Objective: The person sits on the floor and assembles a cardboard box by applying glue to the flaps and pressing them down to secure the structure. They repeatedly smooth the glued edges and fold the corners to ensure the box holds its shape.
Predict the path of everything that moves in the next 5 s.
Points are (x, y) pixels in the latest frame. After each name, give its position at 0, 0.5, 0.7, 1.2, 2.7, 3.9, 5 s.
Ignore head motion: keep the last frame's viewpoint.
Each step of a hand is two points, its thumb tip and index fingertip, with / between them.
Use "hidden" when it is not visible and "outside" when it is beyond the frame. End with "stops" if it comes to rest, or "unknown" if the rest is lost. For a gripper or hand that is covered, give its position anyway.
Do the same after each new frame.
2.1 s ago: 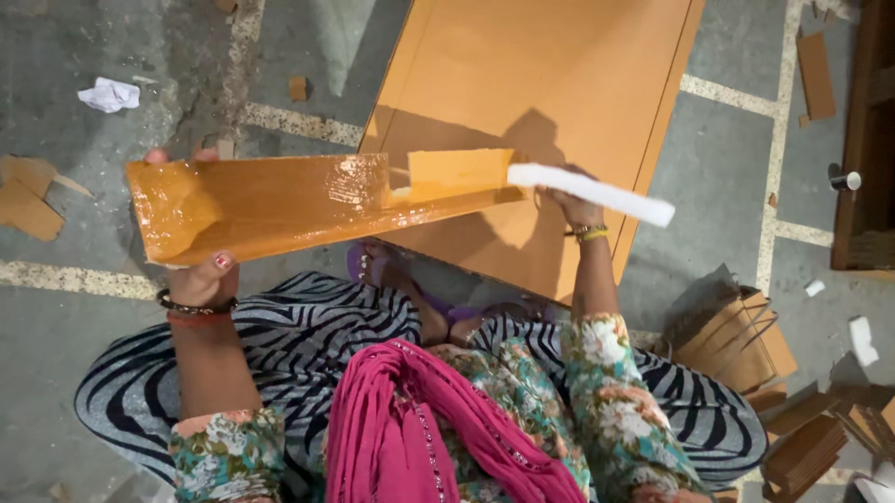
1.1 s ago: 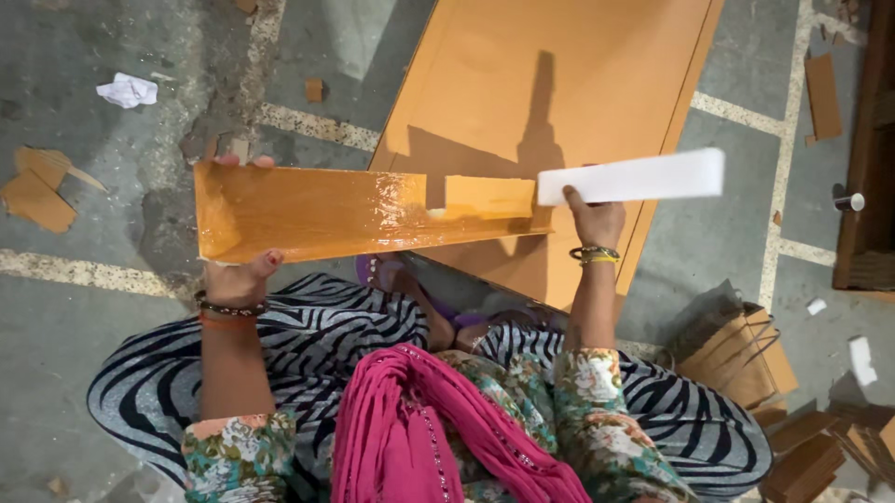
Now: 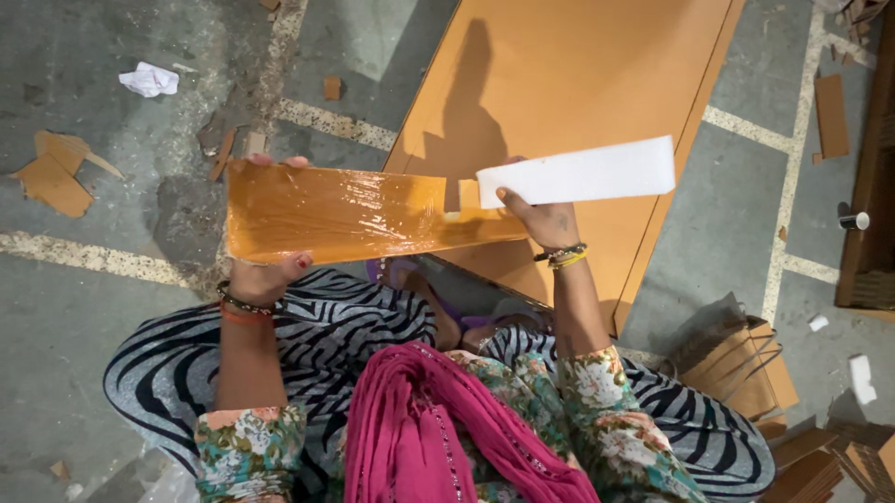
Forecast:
notched brown cardboard strip: (375, 212) (367, 213) (375, 214) (375, 212) (392, 206) (417, 236) (109, 110)
white foam strip: (578, 173) (566, 213) (567, 222) (624, 210) (597, 174) (726, 211) (302, 130)
left hand: (312, 255)/(263, 156) (307, 258)/(258, 158) (306, 259)/(254, 159) (298, 257)/(249, 161) (332, 267)/(285, 167) (343, 314)/(325, 227) (20, 280)/outside
right hand: (501, 193)/(511, 166) (486, 211)/(501, 181) (509, 216)/(524, 193) (551, 210)/(569, 194) (539, 165)/(553, 145) (665, 193)/(655, 176) (331, 149)/(338, 136)

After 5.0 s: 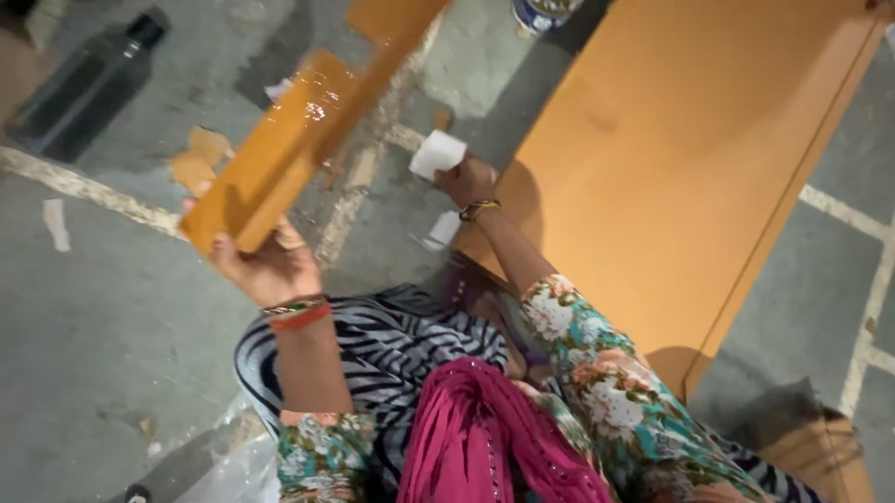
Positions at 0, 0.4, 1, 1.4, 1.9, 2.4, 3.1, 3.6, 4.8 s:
notched brown cardboard strip: (319, 115) (381, 112) (516, 196) (569, 250) (582, 234) (562, 262) (587, 294) (572, 298) (579, 303)
white foam strip: (438, 155) (422, 148) (422, 148) (422, 148) (422, 148) (442, 149) (437, 223) stops
left hand: (225, 233)/(191, 200) (264, 225)/(217, 188) (411, 230)/(385, 166) (487, 220)/(494, 164) (498, 191)/(491, 160) (478, 186)/(470, 172) (597, 343)/(613, 273) (617, 338)/(627, 293) (616, 342)/(628, 294)
right hand: (440, 176)/(447, 166) (481, 206)/(484, 187) (682, 292)/(719, 259) (650, 353)/(692, 281) (658, 353)/(699, 288) (640, 345)/(673, 291) (625, 322)/(652, 294) (632, 324)/(650, 302) (627, 325)/(646, 305)

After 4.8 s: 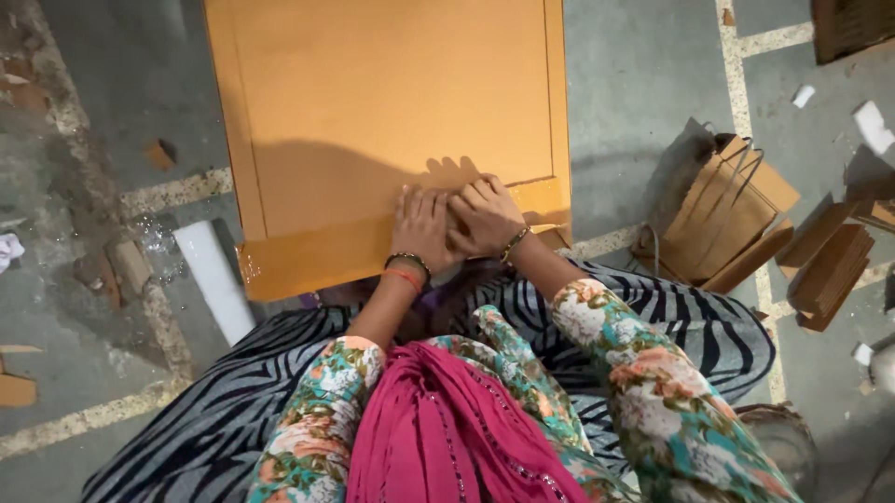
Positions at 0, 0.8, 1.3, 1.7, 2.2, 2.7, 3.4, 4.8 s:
notched brown cardboard strip: (399, 243) (390, 249) (401, 239) (402, 232) (402, 226) (388, 227) (412, 236) (409, 233)
left hand: (462, 246)/(441, 194) (469, 251)/(435, 194) (448, 219)/(434, 186) (442, 213)/(419, 182) (416, 233)/(399, 203) (380, 264)/(333, 205) (380, 274)/(354, 218) (364, 199)/(338, 180)
right hand: (450, 232)/(453, 201) (483, 194)/(490, 165) (486, 193)/(488, 165) (487, 186)/(496, 160) (487, 175)/(497, 152) (452, 186)/(467, 158) (364, 231)/(358, 196) (375, 216)/(378, 192)

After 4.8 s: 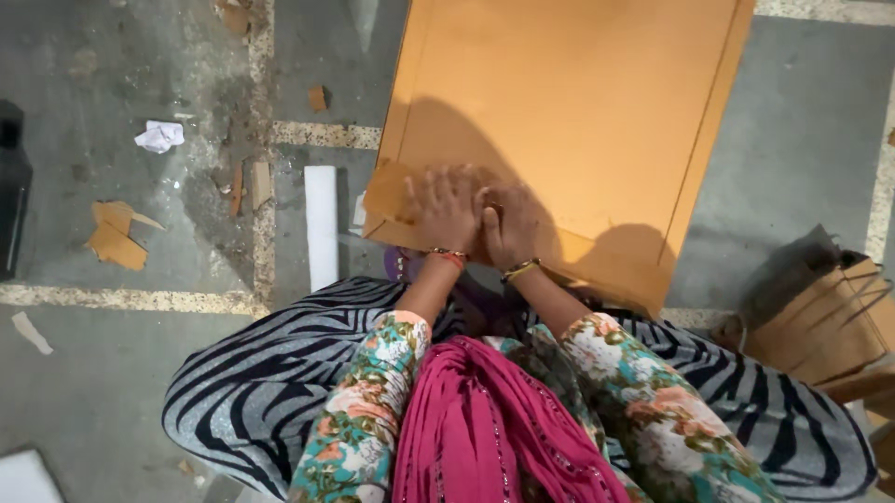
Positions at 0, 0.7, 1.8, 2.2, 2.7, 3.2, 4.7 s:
notched brown cardboard strip: (510, 235) (492, 217) (494, 215) (486, 223) (483, 236) (486, 235) (481, 223)
left hand: (481, 190)/(463, 166) (493, 174)/(485, 140) (433, 160)/(416, 131) (441, 172)/(436, 143) (436, 174)/(433, 134) (432, 106)/(424, 77) (488, 193)/(477, 158)
right hand: (487, 208)/(495, 188) (482, 209)/(496, 179) (522, 231)/(531, 199) (518, 250)/(518, 222) (516, 282)/(508, 271) (519, 273)/(517, 253) (522, 225)/(536, 195)

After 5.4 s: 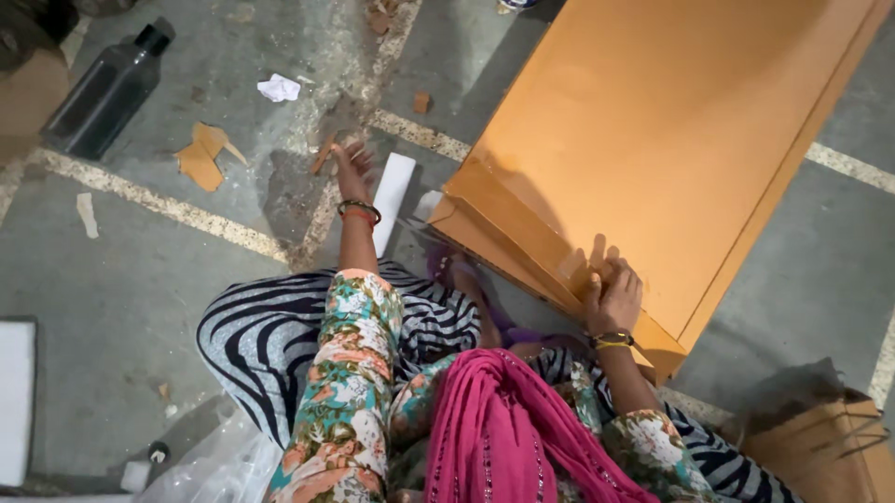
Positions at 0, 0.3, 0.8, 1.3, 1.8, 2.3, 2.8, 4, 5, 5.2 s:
notched brown cardboard strip: (557, 261) (555, 257) (556, 278) (559, 281) (554, 285) (564, 284) (562, 268) (556, 250) (571, 239) (570, 263)
left hand: (337, 144)/(364, 142) (356, 180)/(344, 180) (313, 201)/(276, 194) (296, 183)/(261, 181) (280, 182)/(244, 198) (253, 175)/(220, 180) (367, 209)/(317, 187) (454, 130)/(471, 98) (453, 189)/(451, 177) (447, 190)/(443, 182)
right hand: (595, 276)/(610, 259) (595, 278)/(615, 263) (595, 308)/(607, 295) (598, 310)/(609, 297) (595, 305)/(609, 292) (604, 307)/(616, 293) (598, 289)/(609, 278) (664, 365)/(696, 321) (685, 348)/(710, 329) (683, 351)/(709, 339)

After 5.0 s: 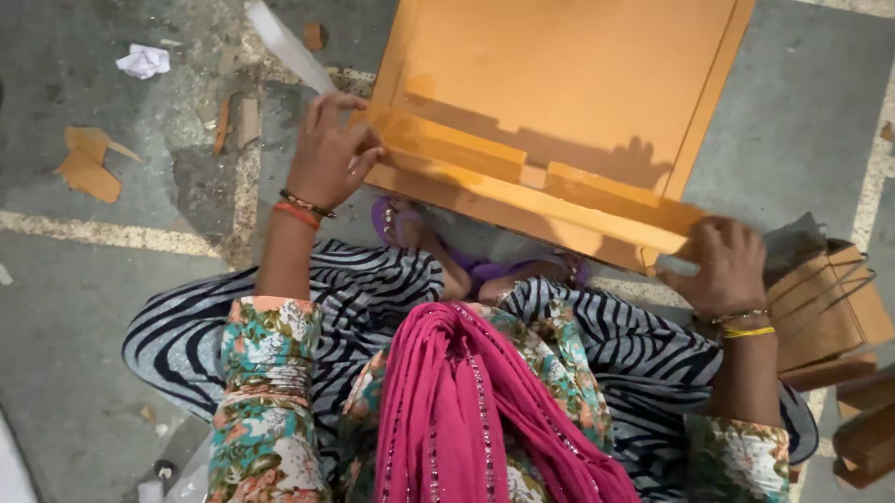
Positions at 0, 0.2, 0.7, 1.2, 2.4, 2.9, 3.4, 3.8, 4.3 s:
notched brown cardboard strip: (520, 182) (524, 209) (512, 242) (506, 231) (493, 218) (493, 218) (493, 218) (493, 218) (500, 228)
left hand: (376, 155)/(370, 142) (369, 158)/(362, 149) (388, 206)/(379, 190) (391, 206)/(391, 179) (349, 198)/(341, 190) (174, 187)/(146, 181) (78, 229)/(55, 229) (289, 183)/(265, 150) (365, 189)/(356, 173)
right hand: (664, 269)/(688, 244) (662, 274)/(687, 256) (627, 299)/(639, 279) (616, 287)/(631, 265) (600, 271)/(607, 242) (600, 269)/(610, 239) (603, 271)/(613, 239) (634, 272)/(646, 231) (639, 298)/(654, 302)

